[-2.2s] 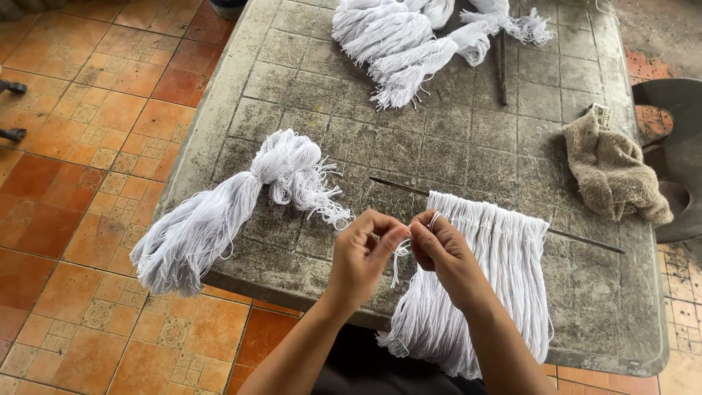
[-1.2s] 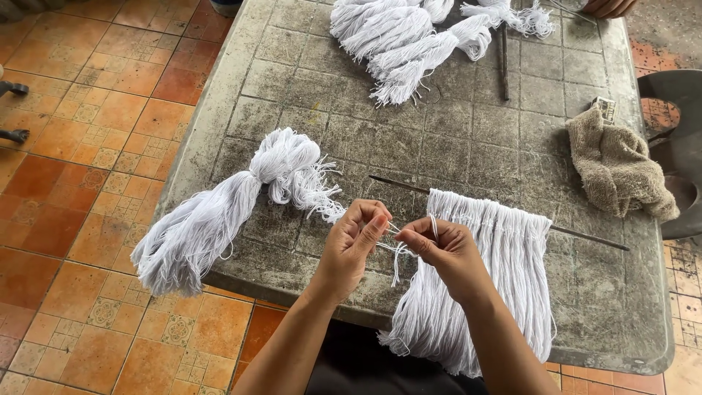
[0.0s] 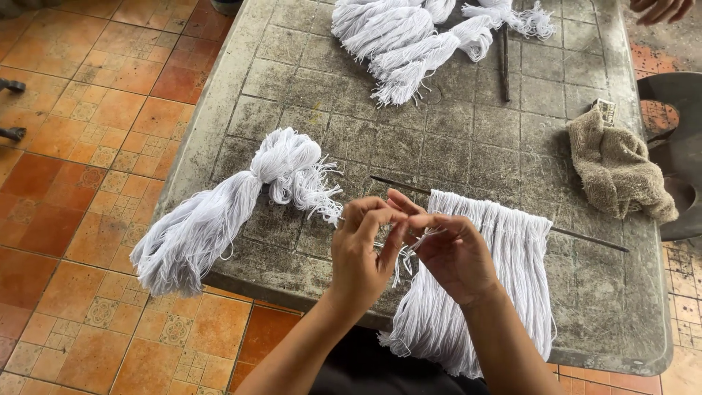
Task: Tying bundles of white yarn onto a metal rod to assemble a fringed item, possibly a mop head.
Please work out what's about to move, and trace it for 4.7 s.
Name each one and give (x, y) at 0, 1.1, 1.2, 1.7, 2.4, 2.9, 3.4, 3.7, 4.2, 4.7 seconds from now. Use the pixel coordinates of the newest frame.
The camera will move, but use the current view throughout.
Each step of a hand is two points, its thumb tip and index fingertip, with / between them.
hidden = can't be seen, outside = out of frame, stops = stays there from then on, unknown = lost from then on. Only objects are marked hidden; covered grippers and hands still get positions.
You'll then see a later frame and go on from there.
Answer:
thin bunch of white yarn strands: (415, 244) (434, 231) (391, 240) (361, 215) (425, 247) (444, 215) (409, 227) (390, 233) (449, 228) (518, 285)
small tangled clump of white yarn: (309, 192) (303, 198) (298, 195) (300, 194) (304, 196) (299, 194) (296, 193) (296, 193) (299, 214) (303, 218)
left hand: (407, 227)/(406, 224) (328, 220)/(330, 223) (315, 212)/(322, 206) (324, 225)/(332, 207) (381, 229)/(406, 209) (332, 218)/(346, 195) (326, 233)/(346, 227) (352, 234)/(371, 232) (298, 191)/(304, 183) (301, 181)/(305, 170)
right hand: (439, 211)/(409, 220) (565, 183)/(557, 193) (442, 200)/(431, 217) (348, 229)/(352, 227) (402, 258)/(404, 261) (451, 212)/(450, 201) (419, 232)/(421, 229) (377, 245)/(384, 260) (471, 236)/(466, 255) (617, 275)/(622, 302)

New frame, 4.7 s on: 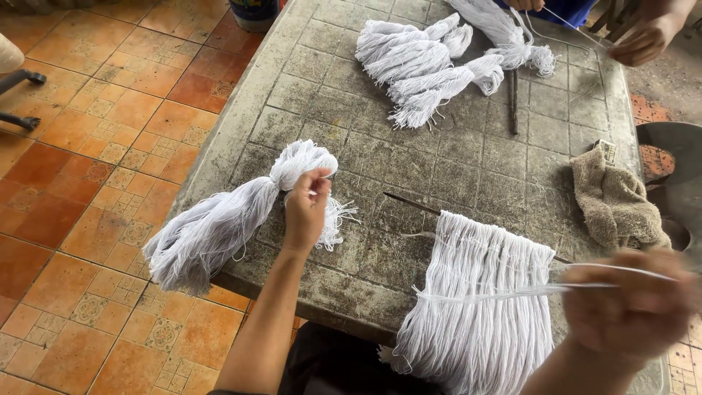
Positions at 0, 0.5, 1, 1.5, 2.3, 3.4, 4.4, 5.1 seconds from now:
thin bunch of white yarn strands: (537, 290) (468, 256) (457, 261) (567, 290) (487, 274) (411, 259) (410, 249) (445, 248)
small tangled clump of white yarn: (327, 219) (317, 214) (316, 208) (316, 211) (323, 197) stops
left hand: (328, 186)/(331, 175) (412, 246)/(413, 263) (347, 220)/(348, 229) (337, 250)/(324, 243) (387, 254)/(407, 237) (319, 249)/(312, 250) (378, 255)/(367, 256) (417, 239)/(415, 242)
right hand: (632, 281)/(635, 309) (509, 235)/(494, 239) (539, 235)/(531, 241) (680, 297)/(664, 283) (548, 229)/(530, 228) (352, 258)/(360, 257) (380, 264)/(381, 265) (411, 250)/(408, 251)

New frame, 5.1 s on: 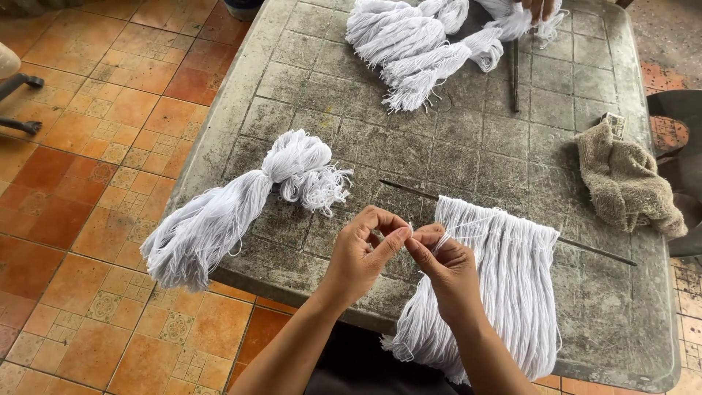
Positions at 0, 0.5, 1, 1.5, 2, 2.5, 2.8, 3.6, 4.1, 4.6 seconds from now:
thin bunch of white yarn strands: (439, 237) (440, 240) (450, 231) (465, 239) (435, 234) (420, 208) (409, 230) (400, 254) (436, 231) (430, 244)
left hand: (408, 229)/(407, 232) (409, 232)/(409, 237) (401, 246)/(413, 254) (350, 218)/(353, 218) (398, 243)/(400, 236) (376, 221)/(380, 220) (383, 226)/(383, 226) (392, 239)/(401, 234) (443, 266)/(438, 268) (423, 221)/(426, 224)
right hand: (404, 240)/(402, 242) (410, 246)/(404, 245) (479, 213)/(489, 215) (511, 219)/(519, 208) (419, 244)/(416, 233) (418, 212)/(417, 207) (403, 236)/(399, 202) (409, 266)/(410, 257) (440, 221)/(445, 220) (432, 230)/(433, 229)

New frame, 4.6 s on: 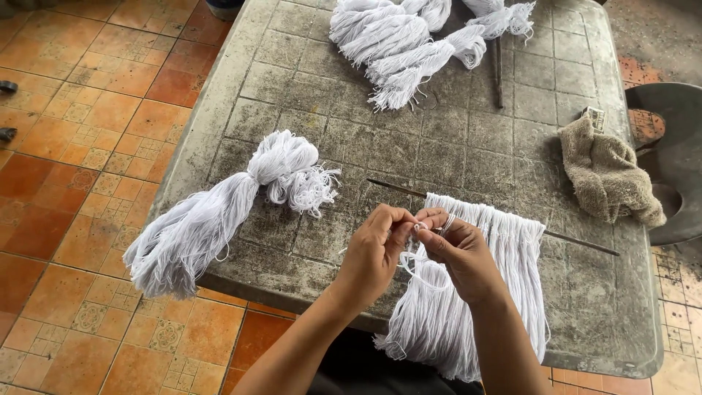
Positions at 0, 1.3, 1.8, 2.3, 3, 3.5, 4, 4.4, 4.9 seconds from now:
thin bunch of white yarn strands: (417, 247) (411, 246) (410, 245) (405, 243) (406, 245) (404, 247) (400, 243) (412, 233) (427, 229)
left hand: (408, 224)/(412, 227) (402, 228)/(401, 231) (403, 231)/(402, 237) (387, 217)/(378, 217) (381, 226)/(371, 216) (391, 239)/(391, 225) (385, 227)/(390, 219) (401, 225)/(405, 220) (422, 233)/(416, 233)
right hand: (418, 232)/(419, 231) (420, 220)/(415, 235) (418, 220)/(412, 235) (414, 227)/(405, 234) (402, 233)/(402, 229) (392, 243)/(392, 235) (397, 235)/(400, 246) (450, 206)/(421, 209) (461, 203)/(442, 190)

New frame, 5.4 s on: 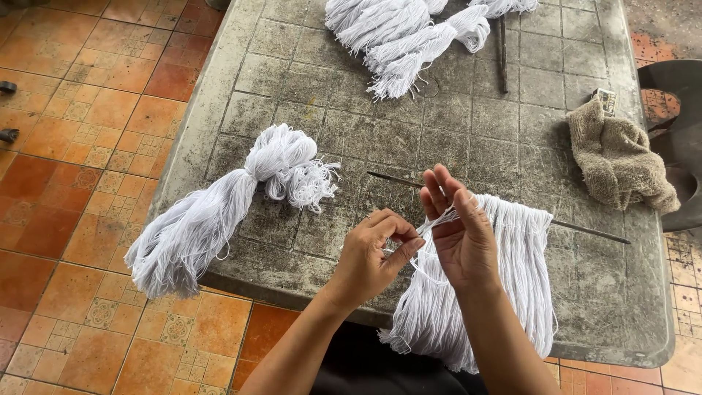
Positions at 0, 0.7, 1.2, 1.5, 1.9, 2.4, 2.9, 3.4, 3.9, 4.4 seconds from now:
thin bunch of white yarn strands: (428, 228) (425, 230) (392, 248) (397, 260) (394, 251) (386, 252) (559, 303) (393, 222) (467, 247) (436, 226)
small tangled clump of white yarn: (303, 182) (303, 182) (303, 182) (329, 205) (349, 219) (340, 224) (323, 198) (326, 205) (323, 209) (304, 205)
left hand: (421, 238)/(417, 243) (417, 232)/(416, 229) (375, 219)/(372, 211) (331, 220)/(328, 203) (345, 224)/(346, 209) (379, 233)/(379, 209) (324, 201)/(324, 178) (336, 210)/(356, 199) (328, 203)/(337, 194) (404, 266)/(411, 220)
right hand: (462, 196)/(447, 179) (451, 211)/(413, 187) (428, 199)/(399, 205) (420, 193)/(407, 218) (381, 209)/(381, 209) (378, 214)/(376, 219) (680, 323)/(683, 343) (375, 231)/(385, 215) (508, 222)/(490, 237) (398, 250)/(418, 251)

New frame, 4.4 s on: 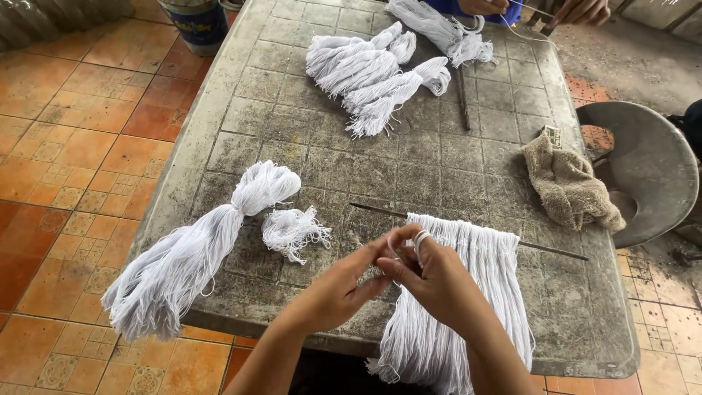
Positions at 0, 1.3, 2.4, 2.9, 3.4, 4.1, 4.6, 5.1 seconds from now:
thin bunch of white yarn strands: (415, 244) (448, 260) (460, 276) (431, 271) (444, 264) (425, 256) (380, 276) (385, 266)
left hand: (388, 281)/(392, 239) (320, 269)/(316, 264) (305, 294)/(305, 271) (341, 265)/(344, 281) (300, 289)/(295, 274) (308, 315)/(298, 316) (326, 309)/(314, 308) (366, 279)/(363, 271)
right hand: (381, 267)/(400, 267) (472, 233)/(475, 234) (500, 238)/(501, 234) (445, 240)/(446, 238) (490, 215)/(494, 214) (441, 214)/(441, 213) (332, 319)/(327, 304) (369, 278)/(362, 285)

